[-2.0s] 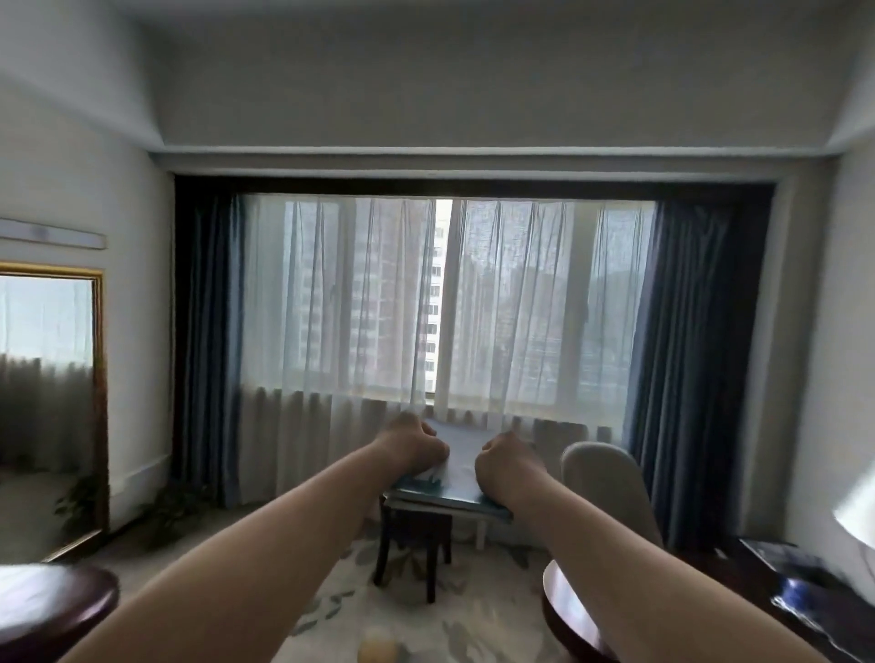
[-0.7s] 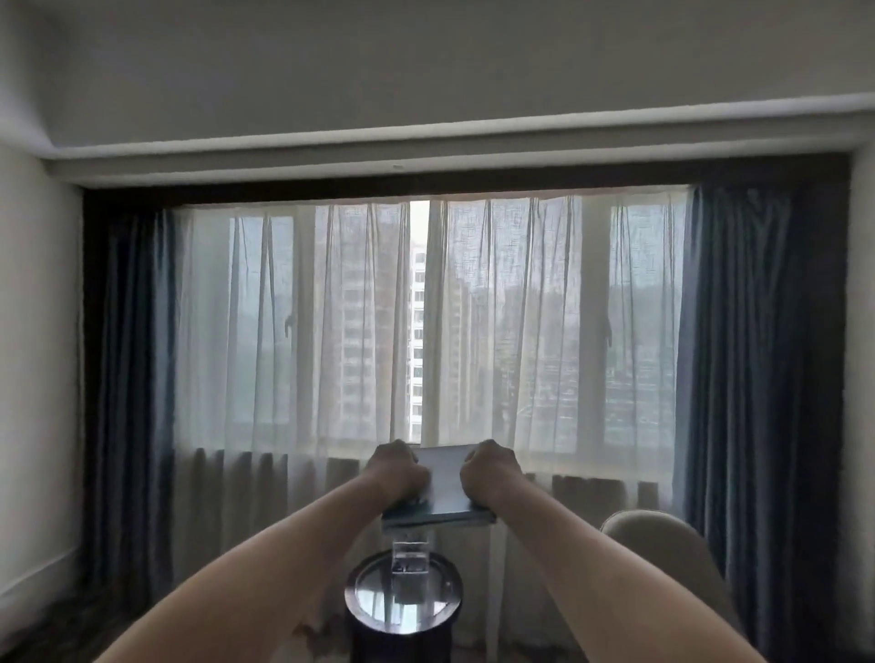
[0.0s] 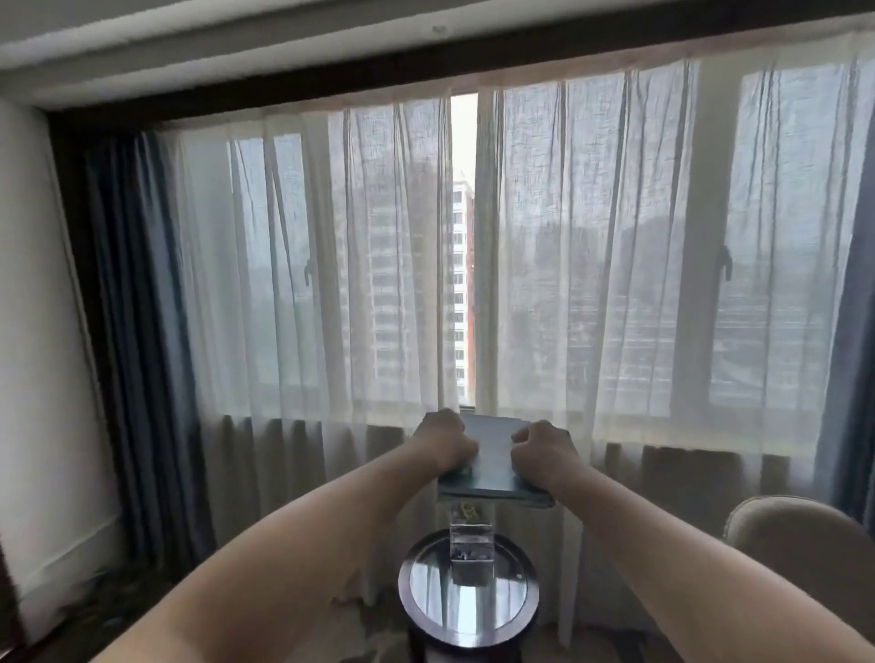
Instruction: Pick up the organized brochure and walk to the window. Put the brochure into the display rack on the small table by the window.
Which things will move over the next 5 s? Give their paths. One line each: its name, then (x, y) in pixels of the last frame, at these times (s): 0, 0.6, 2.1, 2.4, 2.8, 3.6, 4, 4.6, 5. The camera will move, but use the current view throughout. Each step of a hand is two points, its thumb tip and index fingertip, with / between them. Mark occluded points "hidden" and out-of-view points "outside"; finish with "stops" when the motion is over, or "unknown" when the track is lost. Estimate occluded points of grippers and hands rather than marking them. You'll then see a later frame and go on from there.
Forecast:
white and blue booklet: (494, 458) (477, 474) (468, 609) (468, 610) (467, 613) (468, 612) (470, 601) (466, 525) (469, 478)
left hand: (470, 439)/(462, 449) (461, 462)/(465, 464) (452, 597)/(457, 582) (457, 603)/(463, 584) (461, 601)/(454, 582) (461, 597)/(449, 577) (462, 577)/(458, 567) (457, 507)/(457, 490) (458, 463)/(457, 456)
right hand: (523, 454)/(509, 460) (495, 455)/(493, 460) (479, 604)/(484, 590) (479, 612)/(485, 592) (475, 620)/(484, 593) (478, 617)/(483, 586) (478, 604)/(495, 569) (473, 519)/(483, 483) (482, 473)/(477, 453)

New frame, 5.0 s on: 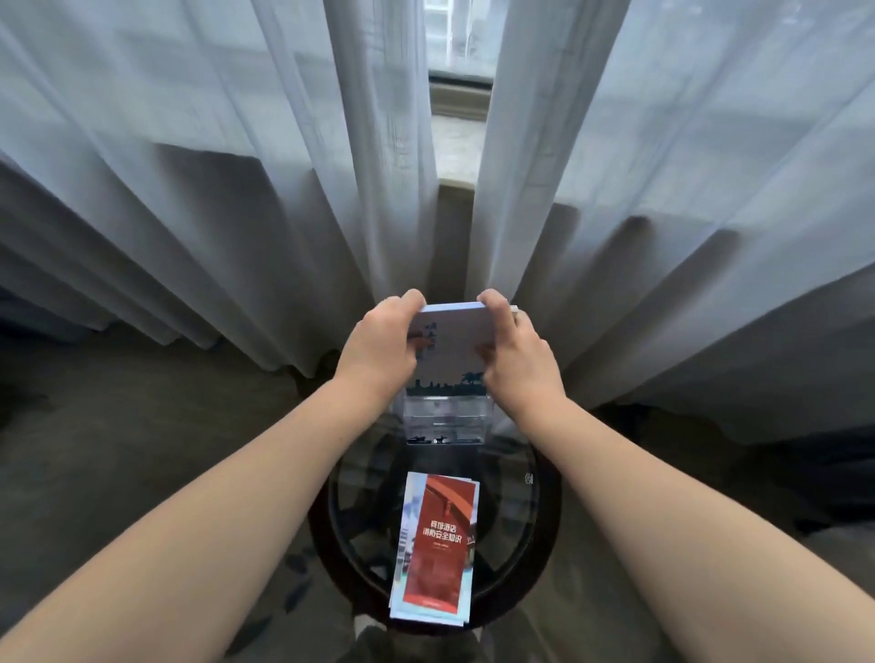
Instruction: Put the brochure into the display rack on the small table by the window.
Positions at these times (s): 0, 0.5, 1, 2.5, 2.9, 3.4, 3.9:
white and blue booklet: (450, 350) (450, 365) (443, 373) (445, 392) (441, 355) stops
left hand: (417, 340)/(415, 324) (410, 352)/(421, 331) (401, 361)/(410, 346) (416, 398)/(419, 354) (413, 498)/(419, 457) (417, 556)/(408, 504) (427, 537)/(414, 525)
right hand: (488, 357)/(479, 302) (491, 369)/(472, 315) (485, 377)/(459, 316) (476, 410)/(465, 347) (471, 497)/(461, 445) (456, 565)/(457, 514) (459, 552)/(467, 512)

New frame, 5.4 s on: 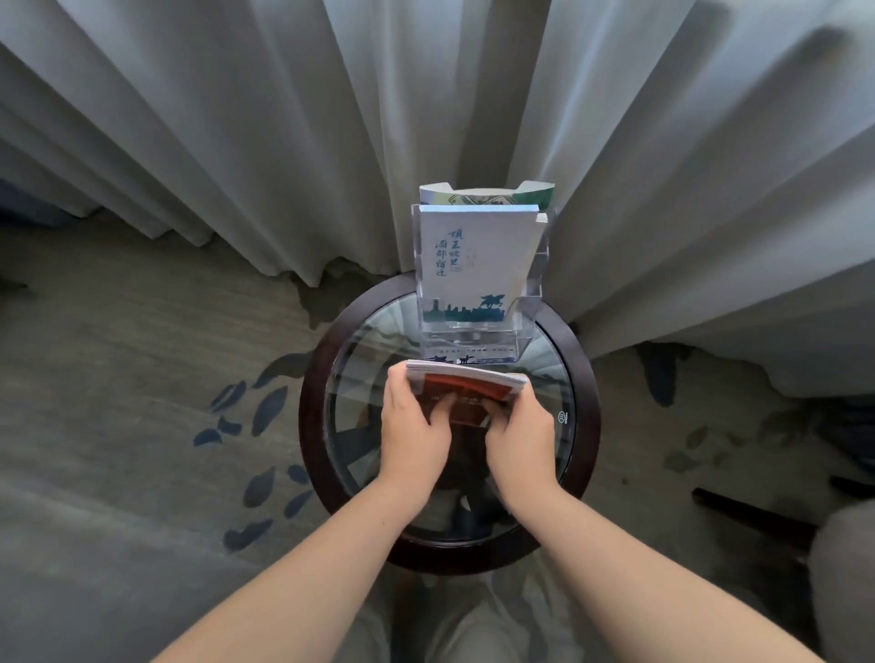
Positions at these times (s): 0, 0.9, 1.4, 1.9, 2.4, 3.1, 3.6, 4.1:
stack of brochures with red cover: (465, 392) (494, 300) (499, 302) (498, 298) (495, 303) stops
left hand: (449, 394)/(427, 370) (473, 303)/(449, 280) (485, 321)/(482, 271) (480, 336)/(474, 259) (477, 332)/(468, 245) (443, 344)/(425, 277) (439, 342)/(435, 270) (468, 337)/(476, 253)
right hand: (499, 406)/(489, 384) (536, 319)/(529, 297) (513, 324)/(518, 260) (509, 337)/(520, 262) (510, 330)/(520, 250) (525, 343)/(548, 277) (518, 357)/(574, 287) (515, 340)/(545, 264)

